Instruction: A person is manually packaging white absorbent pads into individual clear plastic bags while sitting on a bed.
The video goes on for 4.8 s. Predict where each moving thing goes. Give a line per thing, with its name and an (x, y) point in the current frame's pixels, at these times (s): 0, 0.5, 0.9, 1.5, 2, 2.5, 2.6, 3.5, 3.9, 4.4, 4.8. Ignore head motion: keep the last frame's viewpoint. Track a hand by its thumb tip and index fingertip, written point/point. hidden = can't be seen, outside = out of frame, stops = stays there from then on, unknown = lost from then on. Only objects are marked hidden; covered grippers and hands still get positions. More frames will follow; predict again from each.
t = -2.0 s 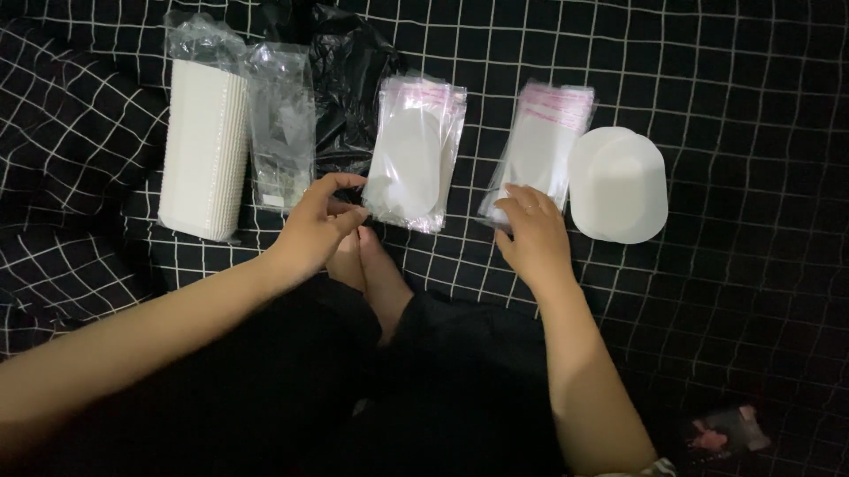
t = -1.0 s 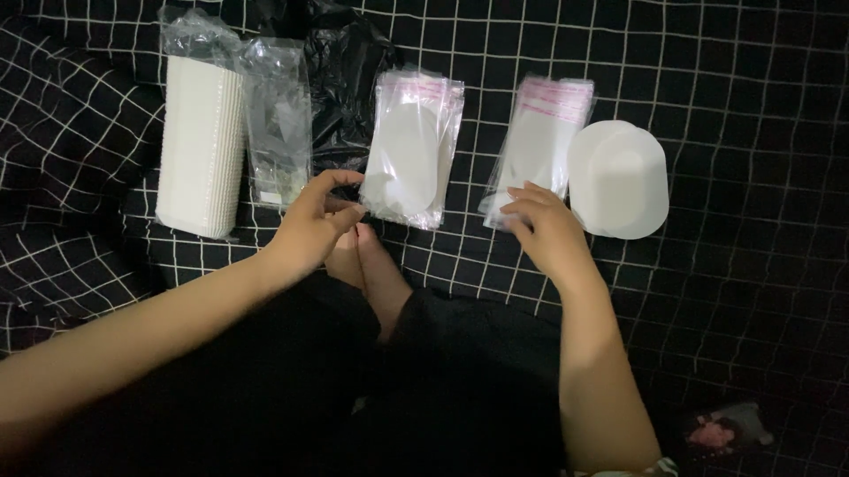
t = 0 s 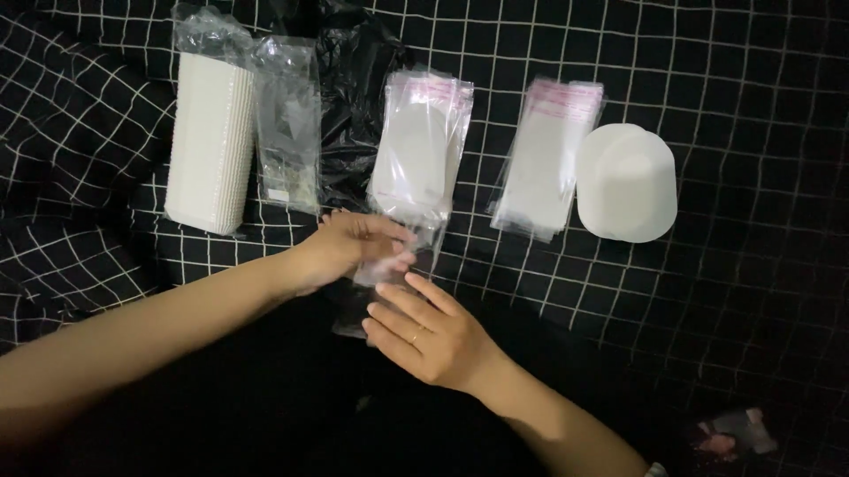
clear plastic bag with pink strip: (391, 272) (417, 243) (428, 240) (423, 251) (441, 239) (444, 231) (441, 227) stops
left hand: (403, 248)/(413, 236) (410, 253)/(418, 212) (408, 263)/(422, 212) (408, 277)/(434, 230) (401, 256)/(417, 208) (404, 251)/(413, 206) (400, 248)/(406, 208) stops
right hand: (366, 333)/(362, 322) (450, 256)/(452, 238) (446, 256)/(467, 205) (427, 276)/(426, 269) (502, 222)/(492, 217) (535, 213)/(517, 204) (625, 191)/(611, 184) (585, 209)/(619, 187) (584, 212)/(621, 186) (582, 194)/(622, 179) (586, 196)/(622, 181)

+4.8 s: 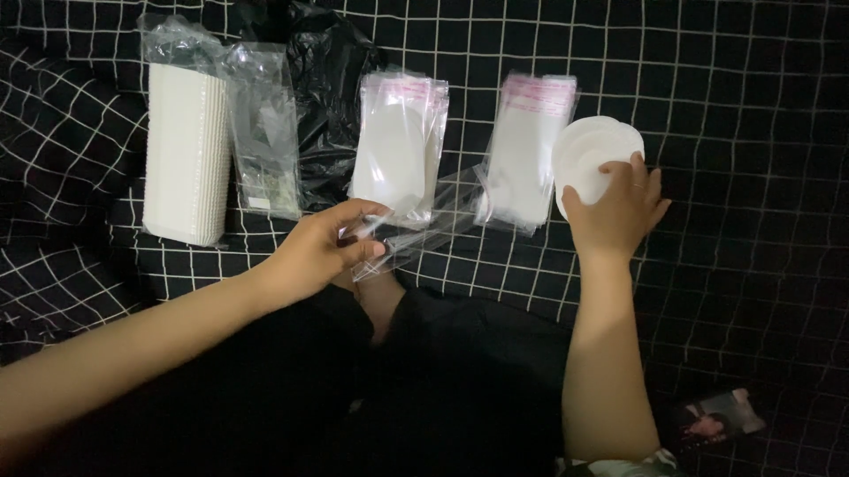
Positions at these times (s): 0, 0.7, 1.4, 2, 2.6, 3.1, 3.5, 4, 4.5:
clear plastic bag with pink strip: (422, 223) (422, 222) (409, 188) (405, 196) (415, 222) (426, 222) (419, 250) (409, 250) (405, 242)
white oval pad: (604, 176) (593, 183) (515, 210) (513, 201) (512, 193) (518, 208) (504, 231) (461, 247) (476, 234)
left hand: (383, 248)/(388, 216) (384, 248)/(387, 214) (370, 229)/(369, 194) (366, 231)/(367, 197) (380, 242)/(383, 209) (375, 249)/(385, 212) (378, 265)/(392, 231) (373, 248)/(380, 226) (365, 239)/(374, 218)
right hand: (568, 189)/(603, 173) (593, 182)/(607, 174) (535, 195)/(517, 180) (498, 228)/(521, 207) (507, 218)/(532, 166) (510, 233)/(526, 193) (507, 261)/(510, 216) (463, 276)/(459, 230) (485, 271)/(496, 216)

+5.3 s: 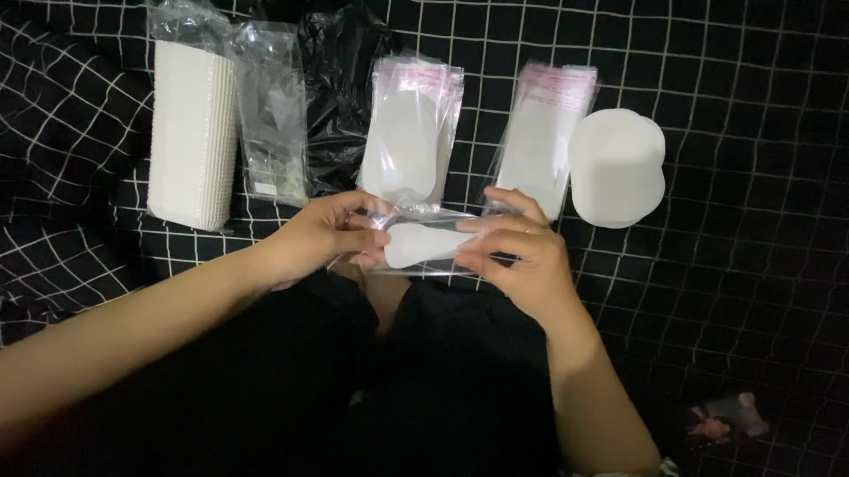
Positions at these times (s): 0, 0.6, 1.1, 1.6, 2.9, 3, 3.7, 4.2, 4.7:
clear plastic bag with pink strip: (422, 242) (429, 232) (425, 241) (424, 227) (427, 198) (428, 195) (426, 171) (420, 184) (429, 251)
white oval pad: (438, 244) (446, 238) (417, 239) (417, 225) (416, 176) (417, 173) (411, 149) (404, 179) (424, 244)
left hand: (379, 238)/(390, 216) (384, 229)/(390, 205) (390, 239)/(394, 209) (387, 220)/(365, 157) (468, 276)/(448, 269) (467, 280)/(449, 269) (468, 261)/(457, 219) (368, 161)/(374, 157) (399, 209)/(403, 210)
right hand: (454, 257)/(462, 251) (480, 250)/(487, 244) (442, 256)/(447, 249) (465, 240)/(468, 238) (459, 248)/(459, 231) (456, 250)/(456, 214) (459, 252)/(463, 206) (515, 225)/(504, 214) (454, 254)/(456, 237)

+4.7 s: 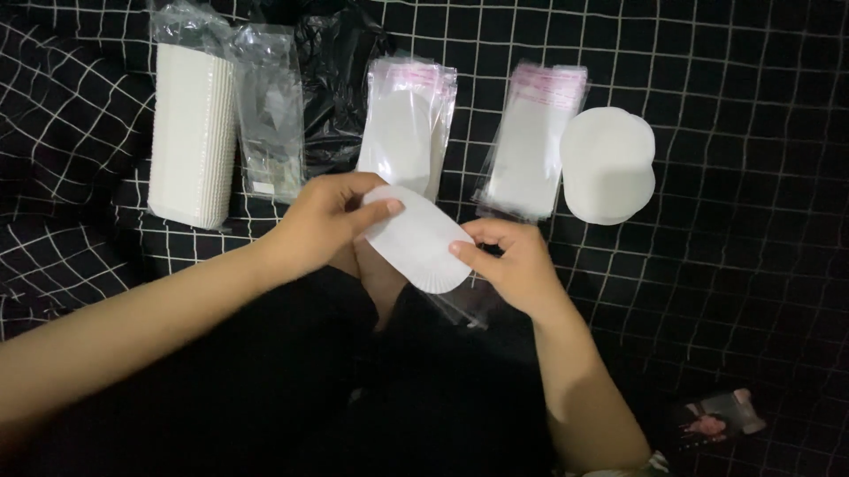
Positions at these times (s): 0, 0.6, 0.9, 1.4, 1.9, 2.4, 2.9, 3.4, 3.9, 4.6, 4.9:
clear plastic bag with pink strip: (422, 246) (425, 257) (378, 177) (392, 144) (401, 135) stops
white oval pad: (417, 238) (416, 258) (376, 193) (390, 158) (399, 149) stops
left hand: (391, 204)/(396, 205) (391, 246)/(394, 238) (362, 198)/(369, 184) (371, 174)/(375, 151) (369, 158)/(359, 101) (369, 156)/(348, 150) (374, 145)/(367, 157) (358, 136)/(348, 138) (350, 153)/(345, 145) (343, 153)/(345, 147) (343, 156)/(347, 147)
right hand: (447, 248)/(449, 232) (450, 246)/(443, 227) (520, 210)/(527, 175) (522, 200)/(524, 172) (529, 197)/(529, 173) (480, 216)/(490, 172) (412, 254)/(441, 189) (470, 216)/(468, 171) (503, 196)/(510, 160) (512, 181)/(517, 161) (509, 185)/(516, 164)

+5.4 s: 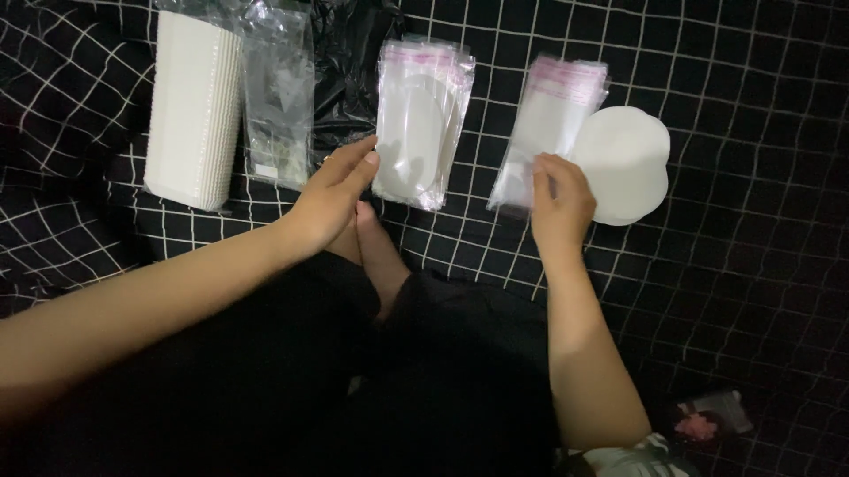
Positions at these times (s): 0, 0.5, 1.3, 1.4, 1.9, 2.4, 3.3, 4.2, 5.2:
clear plastic bag with pink strip: (552, 136) (416, 216) (424, 189) (425, 189) (414, 195) (411, 194) (412, 194) (409, 199) (470, 237)
white oval pad: (626, 166) (626, 166) (629, 167) (640, 162) (634, 167) (635, 169) (633, 171) (649, 157) (659, 158)
left hand: (374, 155)/(373, 138) (426, 213)/(432, 209) (402, 202)/(412, 200) (400, 209)/(418, 200) (392, 210)/(408, 200) (388, 209)/(403, 202) (389, 207)/(405, 200) (385, 207)/(403, 199) (418, 274)/(448, 276)
right hand: (540, 167)/(538, 161) (401, 261)/(406, 244) (650, 192)/(666, 181) (665, 190)/(678, 175) (665, 197)/(695, 173) (609, 196)/(640, 160) (620, 185)/(628, 168) (568, 201)/(578, 198) (494, 222)/(509, 156)

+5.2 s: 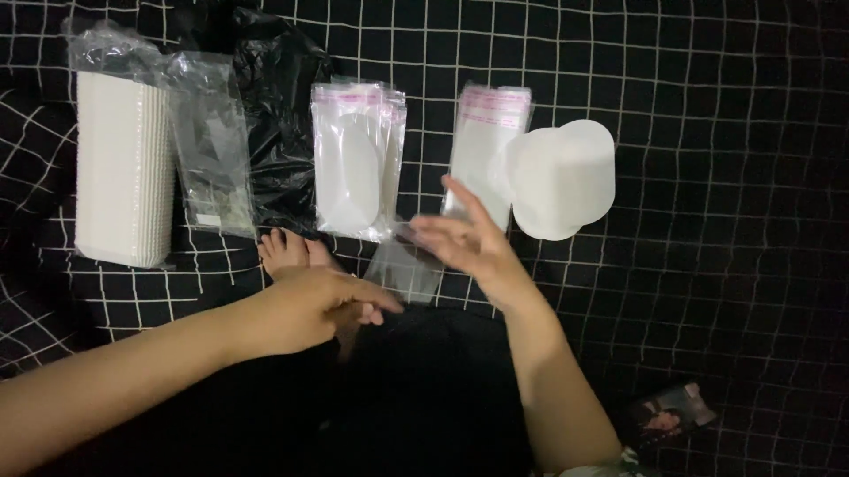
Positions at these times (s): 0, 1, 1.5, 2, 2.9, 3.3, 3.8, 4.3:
clear plastic bag with pink strip: (398, 276) (376, 295) (366, 297) (366, 300) (367, 287) (363, 293) (387, 246) (389, 244)
left hand: (367, 310)/(399, 307) (359, 299)/(371, 298) (360, 290)/(371, 295) (362, 298)/(366, 308) (358, 294)/(355, 298) (362, 303)/(367, 303) (351, 254)/(357, 223) (353, 254)/(356, 221)
right hand: (433, 252)/(448, 182) (402, 281)/(402, 266) (419, 249)/(418, 240) (412, 275)/(412, 250) (431, 256)/(427, 245) (411, 276)/(392, 267) (469, 219)/(436, 221) (454, 231)/(420, 229)

